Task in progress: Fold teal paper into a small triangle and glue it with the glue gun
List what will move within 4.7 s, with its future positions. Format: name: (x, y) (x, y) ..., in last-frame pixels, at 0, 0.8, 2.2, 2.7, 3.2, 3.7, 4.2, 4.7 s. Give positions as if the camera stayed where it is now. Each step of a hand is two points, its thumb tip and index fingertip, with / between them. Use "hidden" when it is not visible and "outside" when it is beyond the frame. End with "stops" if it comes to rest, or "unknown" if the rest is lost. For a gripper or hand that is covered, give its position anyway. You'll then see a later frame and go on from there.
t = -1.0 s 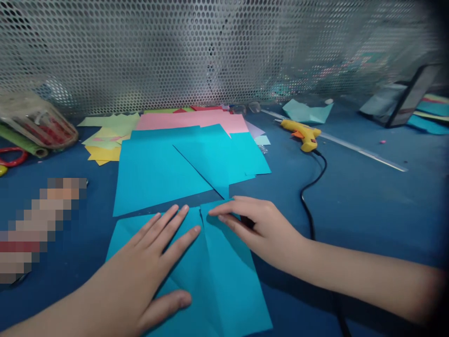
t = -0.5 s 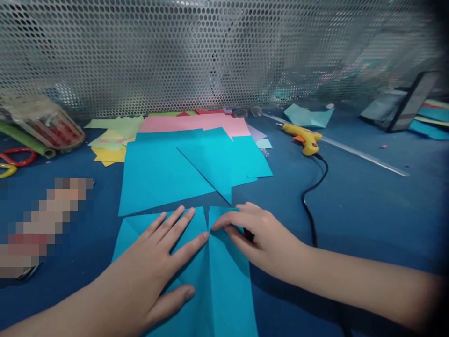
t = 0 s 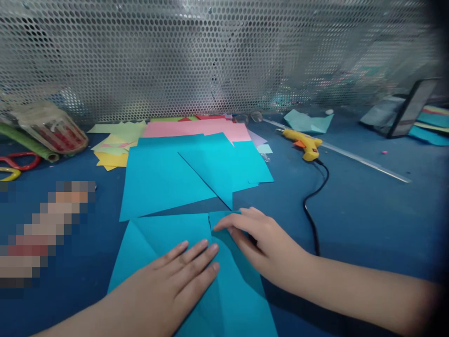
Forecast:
creased teal paper sheet: (172, 276) (170, 258) (168, 259) (167, 257) (167, 256) (167, 257) (168, 257) (167, 251)
teal paper strip: (240, 273) (235, 246) (237, 258) (236, 248) (238, 249) (238, 249) (239, 249) (230, 231)
left hand: (193, 321)/(224, 270) (203, 326)/(215, 251) (195, 305)/(221, 249) (198, 302)/(224, 258) (201, 300)/(224, 255) (203, 302)/(219, 249) (195, 300)/(225, 273) (198, 281)/(216, 252)
right hand: (232, 226)/(215, 233) (224, 221)/(218, 225) (233, 236)/(221, 240) (235, 244)/(209, 236) (237, 248)/(211, 240) (236, 246)/(210, 239) (237, 246)/(211, 236) (232, 253)/(218, 263)

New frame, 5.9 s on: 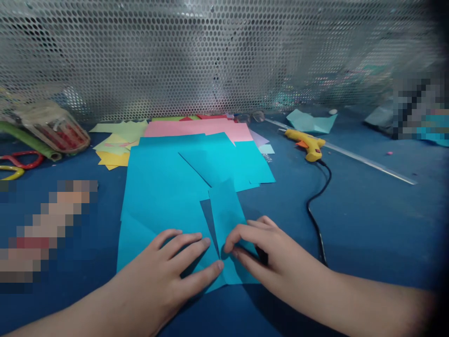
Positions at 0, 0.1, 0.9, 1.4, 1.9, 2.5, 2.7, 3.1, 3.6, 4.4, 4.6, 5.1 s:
teal paper strip: (232, 227) (232, 226) (232, 226) (232, 226) (233, 225) (262, 166) stops
yellow glue gun: (307, 142) (307, 142) (307, 142) (307, 142) (307, 142) (307, 142) (310, 140) (308, 138) (320, 131) (320, 128) (323, 116) (386, 100)
left hand: (195, 280)/(222, 268) (195, 282)/(223, 270) (191, 290)/(225, 275) (197, 300)/(227, 281) (202, 310)/(228, 282) (181, 285)/(229, 280) (175, 285)/(228, 282) (181, 287)/(230, 280) (173, 279)/(230, 282) (178, 282)/(230, 282) stops
right hand: (234, 247)/(226, 257) (233, 248)/(226, 256) (233, 247)/(225, 254) (233, 246)/(225, 255) (236, 244)/(226, 251) (288, 144)/(312, 141) (301, 144)/(318, 155) (306, 151)/(313, 147) (311, 147)/(316, 144) (318, 143)/(328, 138) (340, 128)/(338, 114) (396, 117)/(403, 100)

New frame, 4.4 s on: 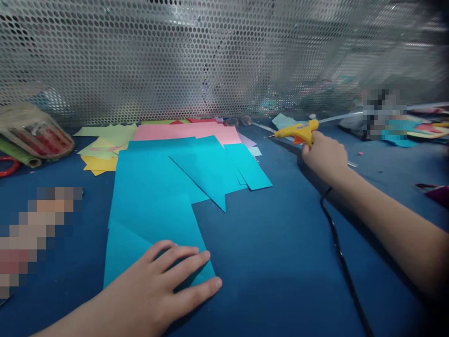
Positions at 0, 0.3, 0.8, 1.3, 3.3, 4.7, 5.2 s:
folded teal paper: (207, 173) (207, 173) (207, 173) (207, 173) (200, 225) (205, 281) (199, 251)
yellow glue gun: (300, 132) (302, 122) (352, 108) hidden (290, 145) stops
left hand: (170, 288)/(221, 285) (171, 290)/(220, 284) (168, 288)/(221, 285) (168, 290)/(221, 285) (163, 238)/(157, 193) (186, 314)/(201, 255) (167, 283)/(196, 259)
right hand: (300, 146)/(309, 141) (317, 132)/(315, 120) (362, 123)/(367, 108) unknown

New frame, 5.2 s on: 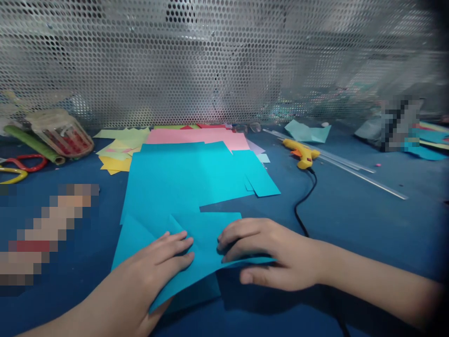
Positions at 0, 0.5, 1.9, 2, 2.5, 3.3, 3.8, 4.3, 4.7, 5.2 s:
folded teal paper: (207, 251) (208, 239) (214, 253) stops
left hand: (174, 279)/(202, 259) (179, 247)/(185, 230) (188, 328)/(222, 273) (187, 326)/(222, 276) (190, 304)/(201, 275) (192, 295)/(192, 278) (189, 301)/(208, 264) (179, 296)/(208, 265) (179, 304)/(209, 277) (167, 289)/(211, 272)
right hand: (237, 276)/(225, 272) (227, 244)/(226, 246) (236, 240)/(225, 251) (236, 241)/(223, 254) (234, 242)/(219, 242) (237, 240)/(217, 236) (237, 241)/(216, 239) stops

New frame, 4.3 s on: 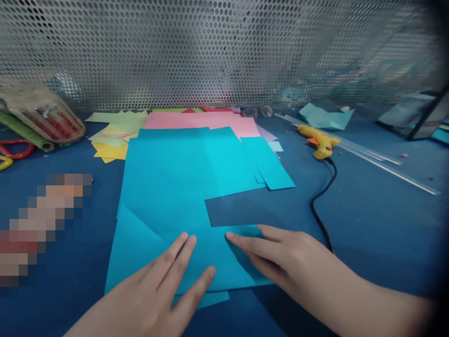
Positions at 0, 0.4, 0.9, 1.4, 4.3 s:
folded teal paper: (221, 258) (222, 258) (222, 258) (222, 258) (245, 306)
left hand: (182, 301)/(216, 272) (182, 308)/(217, 285) (168, 292)/(219, 279) (183, 309)/(218, 280) (190, 264)/(176, 270)
right hand: (247, 244)/(225, 238) (247, 244)/(224, 245) (247, 242)/(225, 243) (258, 246)/(232, 240) (235, 320)/(226, 290)

